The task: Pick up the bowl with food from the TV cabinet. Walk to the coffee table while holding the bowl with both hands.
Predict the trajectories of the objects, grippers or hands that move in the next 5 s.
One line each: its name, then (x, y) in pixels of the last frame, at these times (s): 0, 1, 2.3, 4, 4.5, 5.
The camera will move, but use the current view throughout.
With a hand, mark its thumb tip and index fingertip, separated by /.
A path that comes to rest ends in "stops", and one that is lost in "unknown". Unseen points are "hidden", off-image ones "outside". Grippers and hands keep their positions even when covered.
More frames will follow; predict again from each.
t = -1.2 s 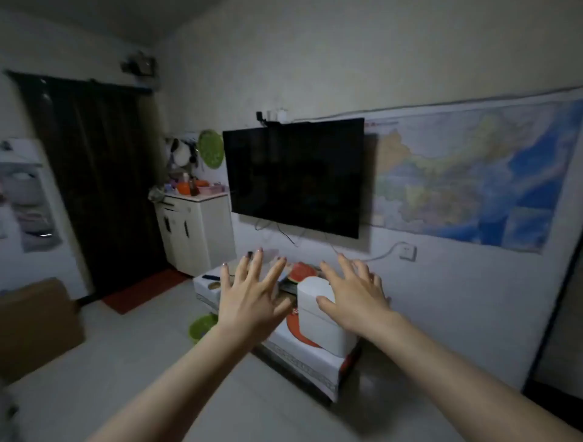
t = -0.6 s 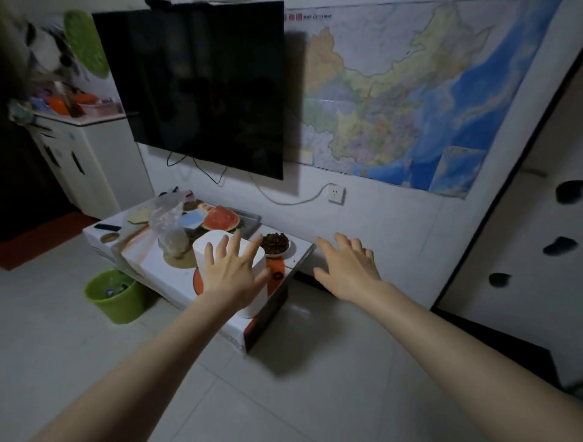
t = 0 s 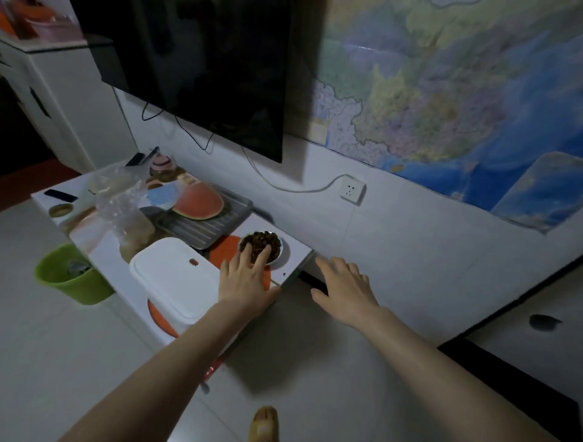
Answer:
bowl of dark stir-fried food: (261, 247) (261, 247) (262, 191) outside outside outside
left hand: (281, 281)/(267, 239) (272, 261)/(237, 256) (278, 202)/(240, 194) outside outside outside
right hand: (311, 285)/(317, 252) (285, 245)/(273, 226) (285, 203)/(265, 180) outside/(3, 177) outside outside

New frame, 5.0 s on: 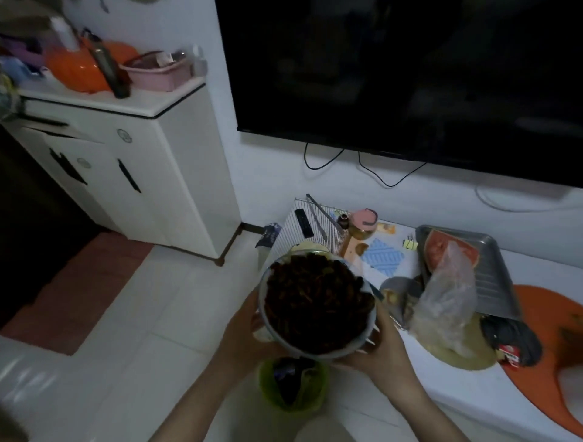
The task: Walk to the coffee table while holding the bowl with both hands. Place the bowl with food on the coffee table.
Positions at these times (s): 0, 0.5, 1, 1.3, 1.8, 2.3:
bowl of dark stir-fried food: (317, 304) (238, 229) (254, 209) (275, 211) (302, 240) (306, 247)
left hand: (300, 367)/(275, 285) (213, 261)/(238, 218) (232, 227)/(260, 202) (253, 216)/(283, 204) (285, 240)/(311, 231) (289, 246)/(316, 237)
right hand: (329, 363)/(354, 296) (218, 262)/(268, 238) (232, 224)/(276, 223) (255, 223)/(293, 229) (286, 249)/(311, 261) (291, 255)/(313, 269)

